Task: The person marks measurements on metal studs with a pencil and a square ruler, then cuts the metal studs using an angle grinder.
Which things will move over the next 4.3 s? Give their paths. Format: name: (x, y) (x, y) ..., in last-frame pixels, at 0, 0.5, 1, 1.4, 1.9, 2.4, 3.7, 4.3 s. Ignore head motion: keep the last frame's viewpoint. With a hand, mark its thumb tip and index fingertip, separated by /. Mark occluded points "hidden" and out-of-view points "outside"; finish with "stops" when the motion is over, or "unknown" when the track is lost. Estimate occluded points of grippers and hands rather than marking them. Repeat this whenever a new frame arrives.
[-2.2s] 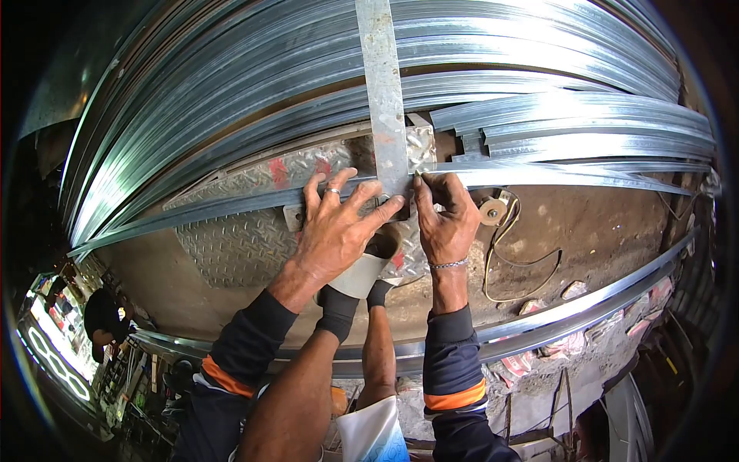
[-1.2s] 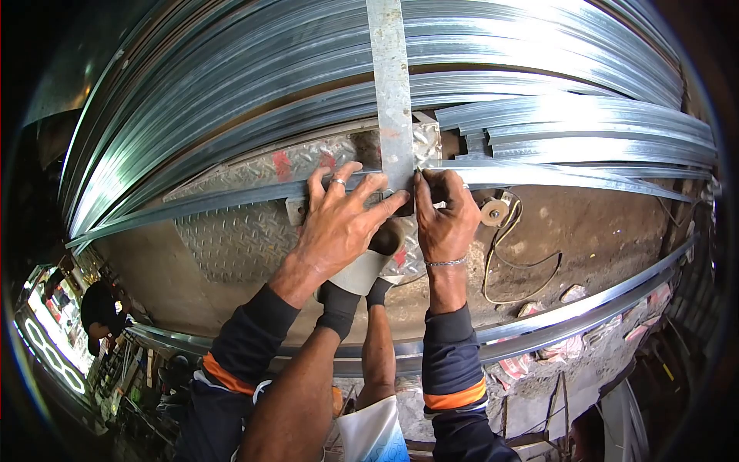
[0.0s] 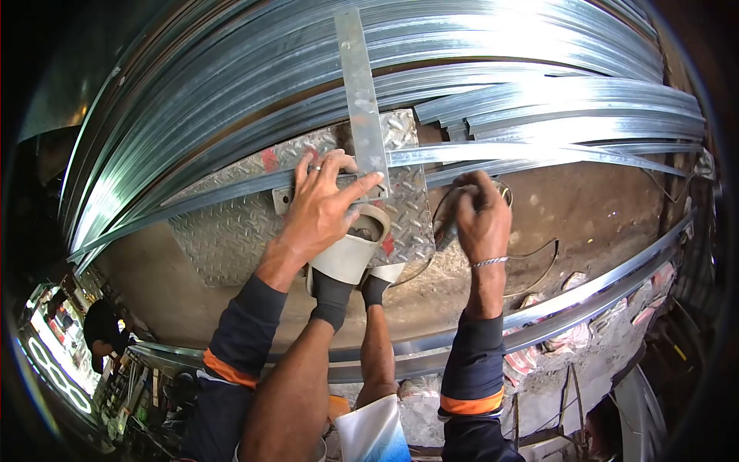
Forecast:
metal square ruler: (364, 115) (331, 142) (190, 286) (214, 252) (234, 246) stops
long galvanized metal stud: (395, 157) (395, 157) (395, 157) (395, 157) (395, 157) (380, 141) (448, 163) (448, 163)
corded angle grinder: (448, 231) (448, 231) (448, 231) (448, 231) (448, 231) (472, 233) (572, 344) (505, 333)
left hand: (351, 207)/(378, 179) (315, 224)/(321, 198) (241, 302)/(213, 292) (246, 231)/(215, 228) (252, 235)/(221, 213) (236, 188)/(219, 171) (453, 350)/(460, 299) (427, 362)/(430, 327)
right hand: (465, 194)/(461, 185) (398, 229)/(394, 219) (266, 240)/(264, 236) (306, 237)/(308, 224) (448, 227)/(465, 229) (439, 233)/(450, 228) (490, 301)/(487, 299) (476, 300)/(466, 296)

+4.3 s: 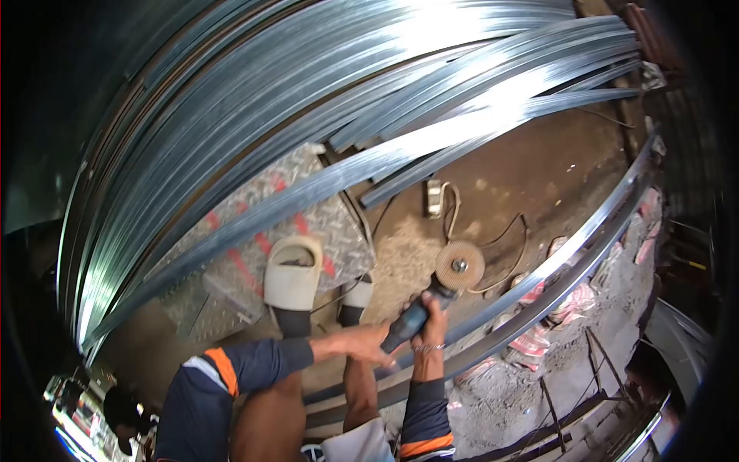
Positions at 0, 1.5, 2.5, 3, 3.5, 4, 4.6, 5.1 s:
long galvanized metal stud: (294, 199) (311, 182) (350, 199) (325, 184) (330, 189) (339, 194) (326, 184) (328, 181)
corded angle grinder: (420, 310) (479, 308) (455, 270) (424, 247) (410, 236) (410, 234) (403, 224) (401, 223)
left hand: (394, 366)/(393, 333) (278, 227)/(262, 181) (277, 228)/(252, 185) (279, 230)/(253, 185) (272, 225)/(254, 185) stops
right hand: (428, 295)/(420, 295) (488, 284)/(479, 307) (438, 268)/(459, 271) (405, 244)/(432, 251) (388, 233)/(419, 241) (383, 228)/(419, 237) stops

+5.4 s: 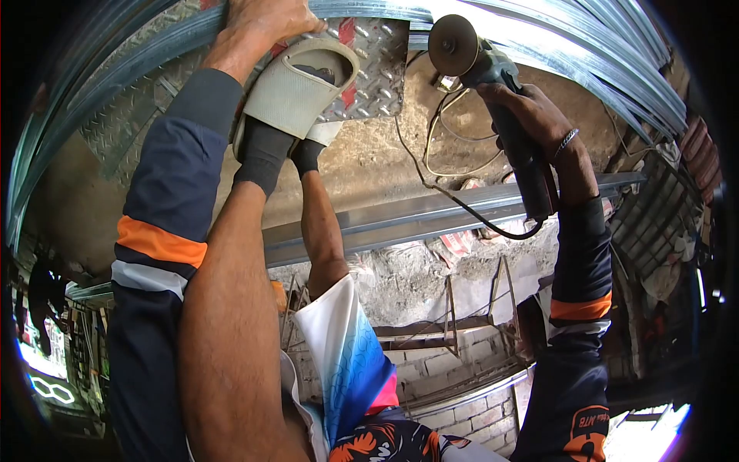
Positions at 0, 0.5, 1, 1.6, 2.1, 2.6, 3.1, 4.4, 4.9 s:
corded angle grinder: (507, 106) (511, 105) (513, 102) (514, 100) (512, 145) (505, 154) (505, 131) (503, 110) (504, 107)
left hand: (309, 17)/outside (310, 17)/outside (306, 11)/outside (310, 13)/outside (314, 12)/outside (329, 27)/outside (324, 25)/outside (315, 21)/outside (322, 25)/outside
right hand: (483, 88)/(494, 115) (487, 85)/(498, 111) (487, 81)/(500, 106) (490, 79)/(501, 107) (492, 127)/(496, 146) (487, 145)/(488, 155) (486, 111)/(490, 136) (478, 93)/(491, 111) (480, 89)/(495, 111)

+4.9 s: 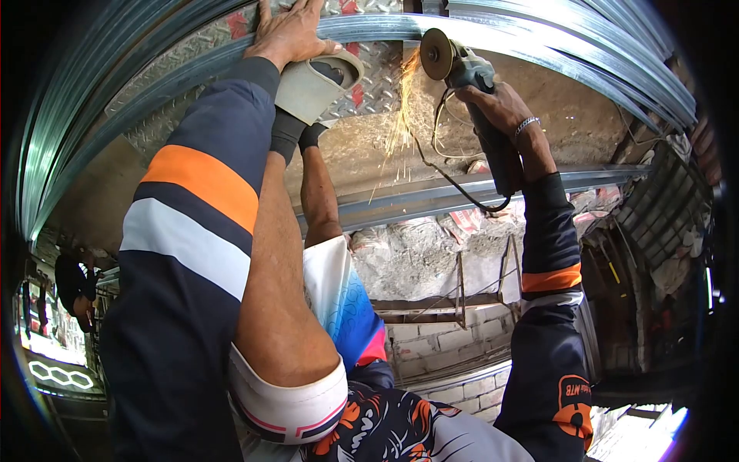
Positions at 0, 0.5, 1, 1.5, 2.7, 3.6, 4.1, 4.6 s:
corded angle grinder: (482, 104) (484, 101) (486, 101) (486, 96) (487, 92) (490, 88) (489, 92) (490, 84)
right hand: (458, 92)/(476, 106) (457, 88)/(477, 101) (457, 87)/(478, 101) (459, 84)/(475, 96) (461, 84)/(477, 92) (461, 78)/(478, 86) (460, 81)/(481, 95) (463, 71)/(481, 85)

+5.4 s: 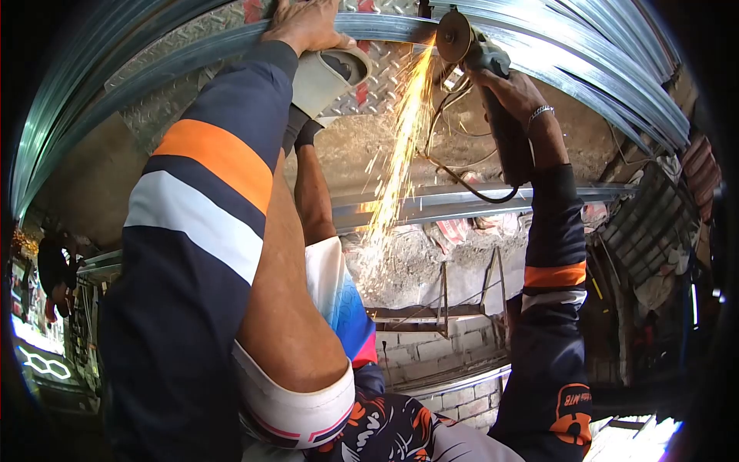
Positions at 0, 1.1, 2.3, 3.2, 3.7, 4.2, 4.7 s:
corded angle grinder: (495, 90) (491, 97) (478, 115) (483, 103) (485, 108) (490, 96) (487, 101)
right hand: (473, 75)/(486, 92) (470, 84)/(482, 96) (458, 106)/(470, 116) (464, 94)/(476, 101) (463, 96)/(477, 108) (468, 84)/(483, 100) (466, 88)/(480, 103)

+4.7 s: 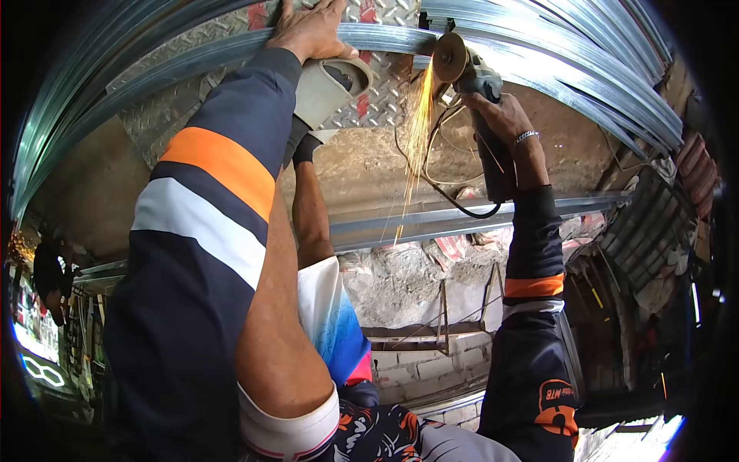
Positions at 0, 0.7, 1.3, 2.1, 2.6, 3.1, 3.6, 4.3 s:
corded angle grinder: (487, 110) (485, 108) (497, 125) (473, 130) (478, 119) (480, 106) stops
left hand: (352, 52)/outside (351, 53)/outside (341, 47)/outside (247, 69)/(242, 26) (240, 64)/(242, 26) (243, 66)/(244, 35) (245, 65)/(243, 36) (249, 63)/(242, 33)
right hand: (467, 97)/(480, 113) (464, 97)/(477, 113) (481, 112)/(486, 130) (458, 120)/(463, 126) (460, 108)/(467, 116) (461, 100)/(469, 107) stops

